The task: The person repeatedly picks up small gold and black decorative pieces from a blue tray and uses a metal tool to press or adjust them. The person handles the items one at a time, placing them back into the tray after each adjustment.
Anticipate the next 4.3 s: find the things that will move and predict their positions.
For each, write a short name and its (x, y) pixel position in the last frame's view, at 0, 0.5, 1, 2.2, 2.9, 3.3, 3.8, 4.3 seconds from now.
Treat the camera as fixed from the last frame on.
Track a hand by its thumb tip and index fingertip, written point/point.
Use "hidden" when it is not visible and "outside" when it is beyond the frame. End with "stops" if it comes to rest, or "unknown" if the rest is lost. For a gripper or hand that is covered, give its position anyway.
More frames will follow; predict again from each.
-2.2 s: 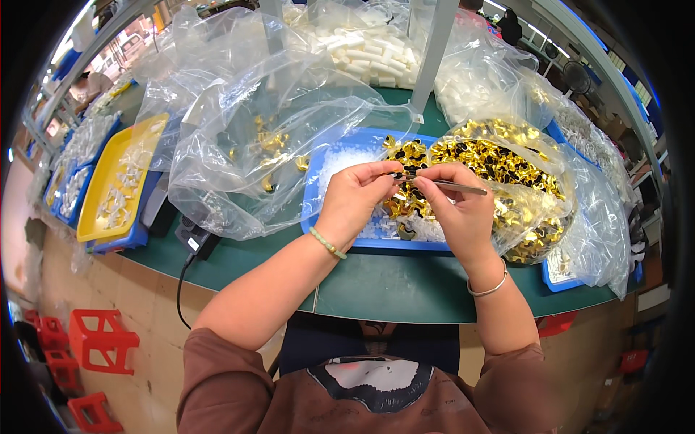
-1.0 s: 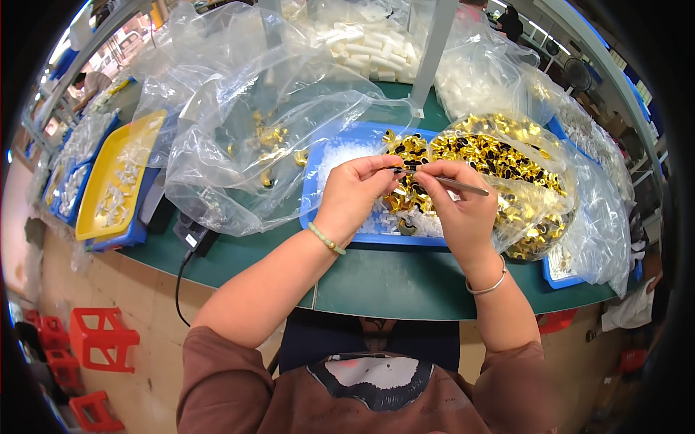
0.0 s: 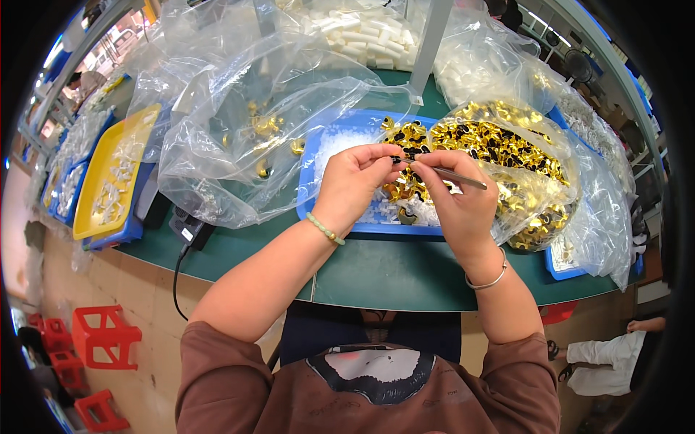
metal tweezers: (451, 176) (449, 176) (448, 175) (444, 176) (443, 171) (425, 180) stops
gold and black curved piece: (397, 159) (393, 159) (394, 160) (397, 163) (366, 133) (380, 139) (379, 138) (374, 136)
left hand: (390, 159)/(398, 151) (386, 155)/(399, 149) (386, 162)/(399, 153) (389, 164)/(397, 155) (368, 133)/(378, 127) (374, 135)/(380, 131) (374, 138)/(376, 136) (366, 134)/(369, 131)
right hand: (418, 167)/(428, 161) (417, 169)/(425, 162) (415, 170)/(424, 164) (416, 170)/(425, 165) (415, 170)/(420, 167) (402, 187)/(408, 182) (397, 189)/(400, 182) (397, 185)/(399, 179)

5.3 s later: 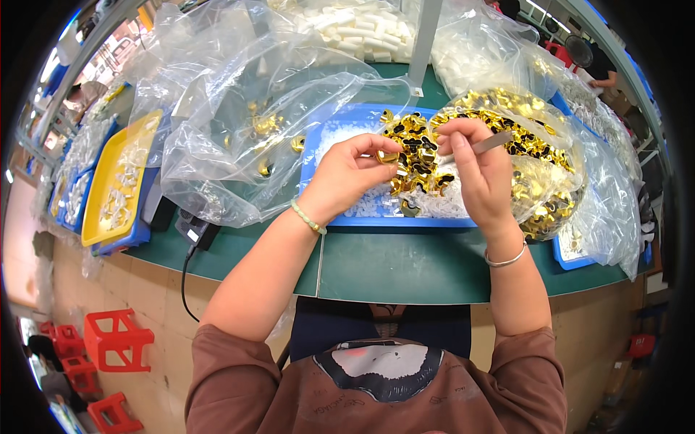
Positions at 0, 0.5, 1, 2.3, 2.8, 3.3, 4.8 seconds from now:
metal tweezers: (478, 149) (383, 206) (402, 186) (445, 145) (441, 147) (444, 146) (454, 161)
gold and black curved piece: (387, 156) (375, 130) (380, 138) (407, 152) (405, 154) (413, 164) (406, 151)
left hand: (394, 164)/(395, 147) (375, 136)/(373, 120) (372, 135)/(382, 133) (398, 154)/(406, 145) (400, 153)/(406, 145) (405, 165)/(407, 155) (399, 160)/(403, 141)
right hand: (444, 143)/(440, 136) (395, 211)/(391, 201) (398, 197)/(395, 185) (421, 153)/(415, 149) (419, 157)/(416, 152) (420, 165)/(418, 163) (424, 158)/(418, 146)

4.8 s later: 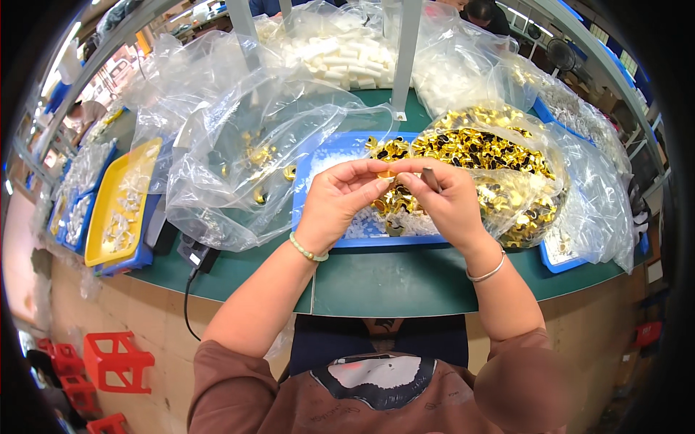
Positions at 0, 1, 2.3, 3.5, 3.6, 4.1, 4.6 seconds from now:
metal tweezers: (431, 181) (433, 201) (429, 202) (425, 197) (431, 195) (428, 201) (424, 200)
right hand: (403, 181)/(397, 170) (396, 195)/(395, 177) (388, 197)/(399, 151) (396, 188)/(394, 171) (397, 187)/(394, 169) (389, 196)/(392, 160) (388, 191)/(392, 164)

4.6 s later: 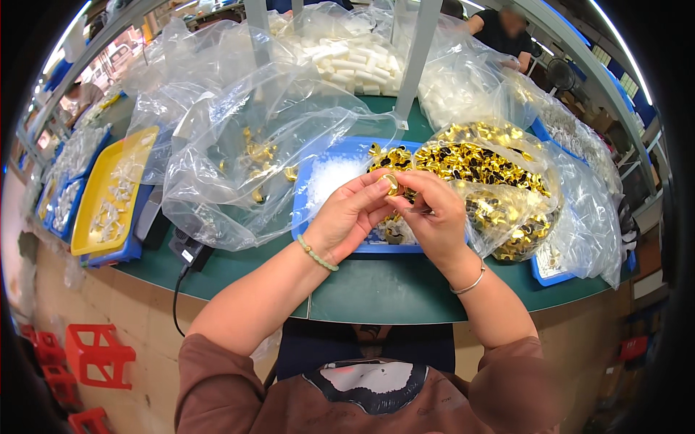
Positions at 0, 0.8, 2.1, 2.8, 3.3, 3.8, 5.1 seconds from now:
metal tweezers: (428, 210) hidden hidden hidden hidden hidden (425, 182)
gold and black curved piece: hidden hidden hidden (367, 203) (359, 167) (362, 170) (385, 181)
left hand: (383, 181)/(394, 173) (383, 184)/(389, 172) (259, 143)/(261, 128) (362, 211)/(364, 198) (350, 168)/(358, 160) (352, 170)/(363, 159) (382, 186)/(383, 171)
right hand: (392, 199)/(399, 173) (395, 199)/(402, 172) (407, 187)/(418, 159) (407, 202)/(404, 194) (370, 236)/(362, 225) (369, 235)/(368, 229) (405, 181)/(401, 174)

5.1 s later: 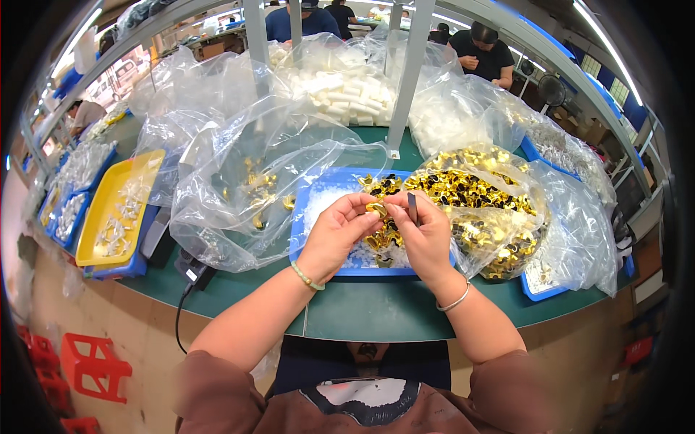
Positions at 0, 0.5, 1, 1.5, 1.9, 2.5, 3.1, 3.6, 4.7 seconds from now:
metal tweezers: (413, 209) (411, 223) (412, 219) (407, 226) (431, 224) (397, 247) (412, 214) (401, 216) (392, 208)
gold and black curved piece: (376, 209) (376, 211) (376, 210) (371, 207) (368, 203) (354, 212) (375, 219) (381, 220) (379, 225)
left hand: (373, 215)/(374, 200) (375, 216)/(374, 203) (375, 218)/(373, 204) (368, 213)/(368, 199) (367, 207)/(373, 190) (351, 203)/(362, 202) (365, 217)/(380, 208) (369, 220)/(381, 212) (374, 220)/(389, 215)
right hand: (394, 209)/(390, 203) (394, 211)/(390, 203) (394, 212)/(391, 204) (389, 217)/(383, 203) (411, 203)/(405, 187) (403, 254)/(402, 243) (394, 220)/(393, 215) stops

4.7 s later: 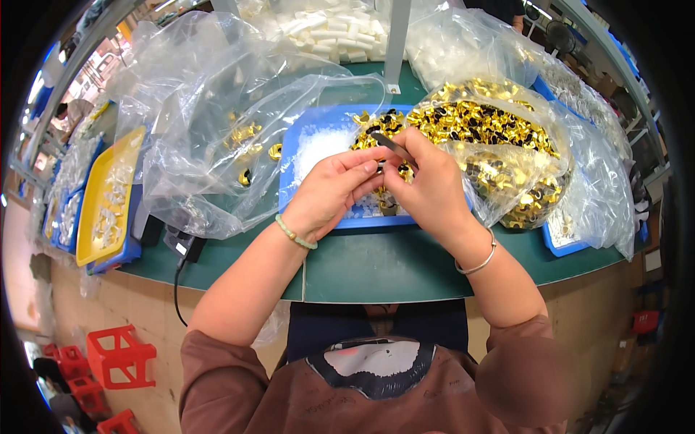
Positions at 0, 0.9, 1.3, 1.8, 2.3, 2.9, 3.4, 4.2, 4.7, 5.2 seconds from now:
metal tweezers: (393, 146) (391, 154) (387, 155) (396, 152) (388, 151) (375, 158) (448, 155) (426, 159) (423, 162) (431, 144)
left hand: (373, 162)/(391, 155) (374, 173)/(388, 159) (375, 174)/(387, 158) (374, 172)/(387, 155) (376, 170)/(389, 159) (373, 172)/(387, 163) (371, 166)/(380, 154) stops
right hand: (393, 165)/(398, 153) (392, 168)/(397, 160) (390, 169)/(398, 161) (390, 167)/(394, 158) (389, 167)/(394, 158) (383, 171)/(389, 163) (444, 131)/(427, 146) (393, 156)/(400, 154) (392, 159)/(399, 154) (408, 138)/(406, 137)

